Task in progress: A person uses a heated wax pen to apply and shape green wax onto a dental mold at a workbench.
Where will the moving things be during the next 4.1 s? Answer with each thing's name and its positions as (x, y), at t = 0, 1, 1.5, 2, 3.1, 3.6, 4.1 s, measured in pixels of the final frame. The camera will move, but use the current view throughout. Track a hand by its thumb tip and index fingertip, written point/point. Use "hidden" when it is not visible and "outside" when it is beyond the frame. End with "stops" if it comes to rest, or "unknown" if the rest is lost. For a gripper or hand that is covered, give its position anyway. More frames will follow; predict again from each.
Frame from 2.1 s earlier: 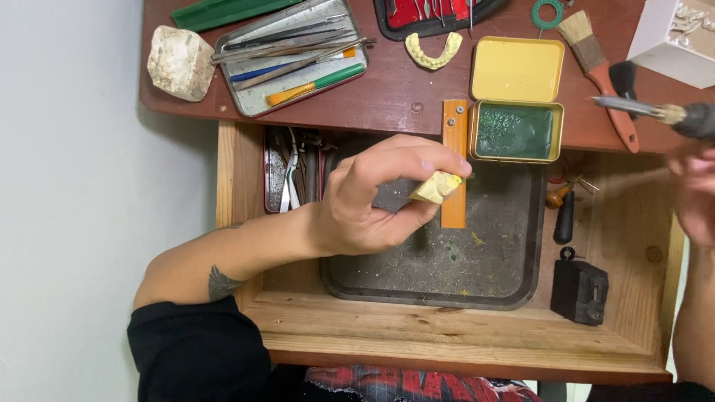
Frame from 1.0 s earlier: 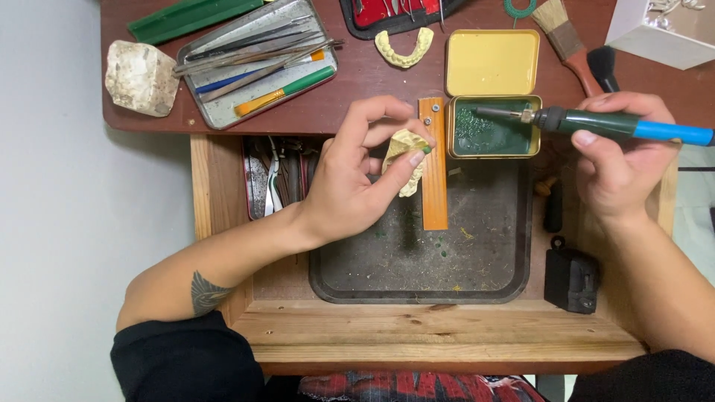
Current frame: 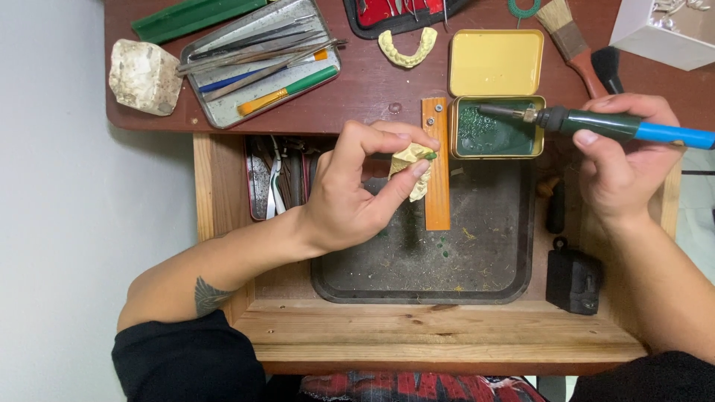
pale yellow dental cast with green wax: (413, 168) (417, 224) stops
green and blue heated wax pen: (582, 121) (609, 223) (602, 230) (601, 229) (601, 231) (605, 232) (608, 238)
left hand: (421, 169)/(398, 149) (425, 221)/(400, 193) (427, 224)/(400, 194) (428, 223)/(401, 195) (431, 225)/(403, 198) (429, 228)/(404, 198) (431, 232)/(400, 209)
right hand: (582, 131)/(607, 113) (621, 250)/(647, 219) (616, 259)/(641, 224) (615, 258)/(639, 224) (616, 263)/(640, 228) (618, 263)/(645, 233) (615, 267)/(647, 241)

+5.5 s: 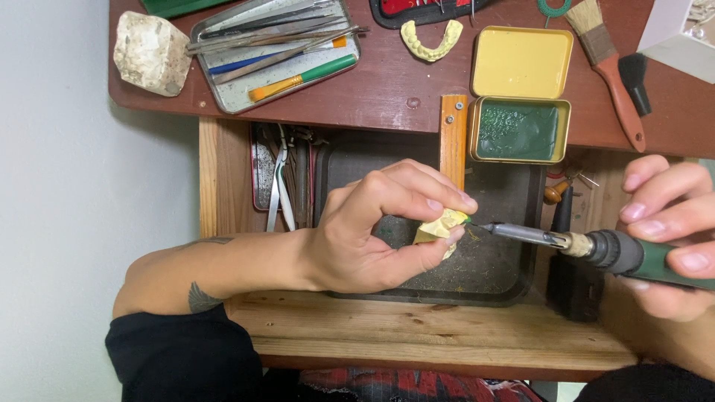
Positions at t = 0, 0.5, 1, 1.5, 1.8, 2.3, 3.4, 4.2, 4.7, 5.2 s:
pale yellow dental cast with green wax: (442, 230) (442, 230) (440, 228) (442, 224) (427, 160) (429, 143) (435, 188) (434, 194) (435, 205) (431, 205)
green and blue heated wax pen: (637, 256) (625, 254) (676, 247) (703, 173) (678, 132) (606, 118) (602, 120) (607, 217) (620, 220) (605, 223)
left hand: (456, 241)/(432, 214) (457, 242)/(434, 216) (457, 240)/(428, 216) (447, 247)/(421, 218) (436, 151)/(412, 128) (433, 133)/(412, 116) (447, 191)/(416, 181) (449, 186)/(414, 195) (445, 187)/(412, 168) (445, 187)/(413, 167)
right hand: (635, 283)/(679, 267) (625, 280)/(668, 266) (658, 269)/(689, 234) (691, 205)/(694, 168) (675, 168)/(698, 123) (615, 134)/(639, 107) (612, 133)/(637, 109) (591, 243)/(648, 217) (606, 249)/(660, 218) (598, 248)/(645, 222)

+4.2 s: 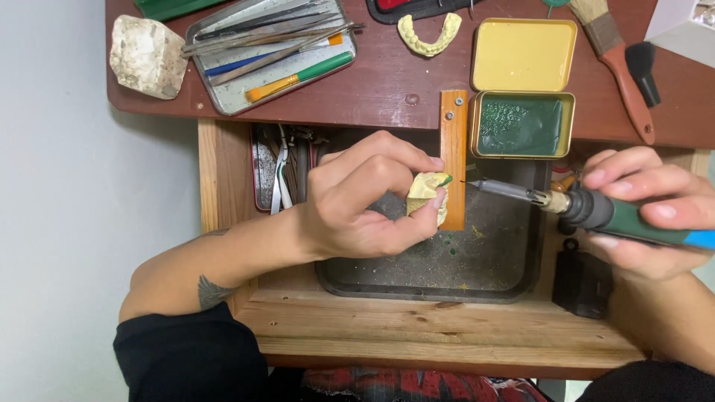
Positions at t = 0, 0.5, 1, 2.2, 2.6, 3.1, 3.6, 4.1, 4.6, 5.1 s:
pale yellow dental cast with green wax: (429, 195) (431, 206) (427, 206) (425, 205) (425, 205) (425, 206) (425, 207) (425, 207) (430, 191) (434, 179)
green and blue heated wax pen: (611, 214) (625, 217) (610, 220) (604, 220) (605, 221) (606, 220) (607, 220) (607, 220) (652, 149) (613, 124)
left hand: (444, 187)/(408, 196) (441, 188)/(407, 168) (441, 188)/(407, 168) (438, 187)/(396, 151) (439, 188)/(396, 153) (440, 188)/(395, 153) (440, 191)/(395, 153) (440, 191)/(395, 153) (443, 175)/(405, 151) (446, 165)/(407, 145)
right hand: (596, 241)/(654, 214) (611, 247)/(667, 215) (603, 245)/(651, 219) (595, 243)/(642, 224) (594, 244)/(643, 226) (595, 243)/(644, 224) (597, 243)/(645, 223) (598, 243)/(646, 223) (658, 179)/(686, 138) (625, 135)/(657, 113)

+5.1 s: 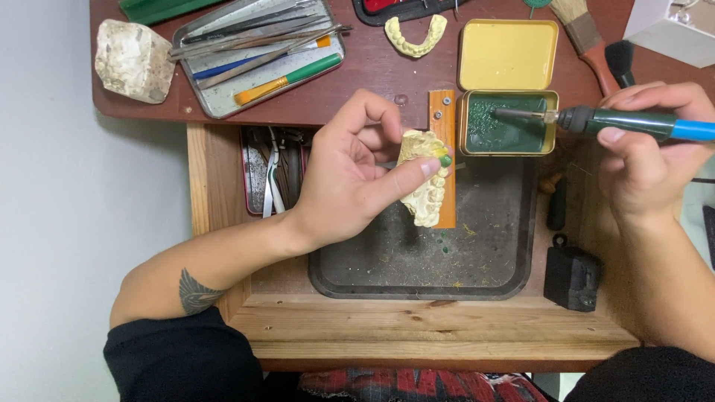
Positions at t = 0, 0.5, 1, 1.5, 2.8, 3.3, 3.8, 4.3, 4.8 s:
pale yellow dental cast with green wax: (423, 176) (423, 180) (425, 182) (423, 184) (423, 197) stops
green and blue heated wax pen: (595, 121) (595, 118) (593, 120) (632, 137) (595, 212) stops
left hand: (434, 163)/(395, 144) (433, 167)/(397, 145) (435, 170)/(399, 147) (434, 172)/(401, 147) (438, 183)/(405, 157) stops
right hand: (607, 131)/(636, 109) (607, 126)/(634, 107) (606, 125)/(632, 106) (646, 162)/(669, 126) (592, 237)/(630, 209) stops

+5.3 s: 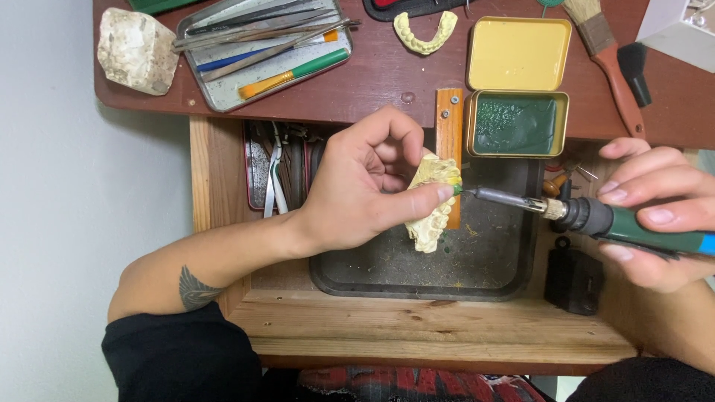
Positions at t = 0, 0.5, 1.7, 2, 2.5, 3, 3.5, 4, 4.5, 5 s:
green and blue heated wax pen: (610, 220) (610, 221) (610, 223) (611, 222) (625, 233) (621, 233) (620, 233) (620, 233) (628, 237) (614, 234)
left hand: (446, 191)/(417, 167) (448, 194)/(416, 171) (447, 197)/(414, 178) (448, 198)/(415, 179) (451, 215)/(421, 203) (455, 215)/(418, 207) (457, 215)/(418, 207) (455, 215)/(415, 207) (450, 209)/(414, 190) (445, 190)/(407, 172)
right hand: (609, 248)/(650, 220) (609, 247)/(648, 221) (606, 247)/(647, 223) (610, 250)/(653, 223) (627, 259)/(667, 237) (620, 259)/(662, 239) (620, 258)/(662, 238) (619, 259)/(663, 238) (627, 262)/(670, 242) (607, 256)/(653, 241)

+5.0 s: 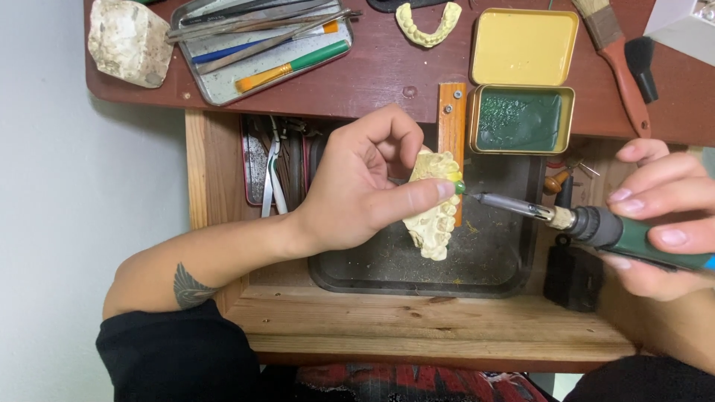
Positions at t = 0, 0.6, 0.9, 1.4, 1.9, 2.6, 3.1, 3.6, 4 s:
pale yellow dental cast with green wax: (433, 203) (433, 203) (432, 202) (432, 203) (432, 204) (445, 194) (438, 189) (440, 179) (448, 205)
green and blue heated wax pen: (619, 232) (611, 231) (612, 231) (608, 230) (609, 228) (686, 175) (694, 147) (639, 128) (626, 116)
left hand: (449, 187)/(410, 169) (449, 187)/(409, 169) (448, 186)/(409, 168) (448, 186)/(407, 170) (449, 186)/(405, 173) (447, 185)/(412, 168) (442, 177)/(410, 164) (443, 167)/(405, 160) (450, 223)/(419, 215)
right hand: (612, 254)/(661, 240) (604, 252)/(654, 240) (604, 251)/(653, 241) (602, 255)/(651, 242) (601, 250)/(652, 239) (669, 211)/outside (682, 185)/(694, 132) (649, 146)/(679, 116) (641, 130)/(669, 104)

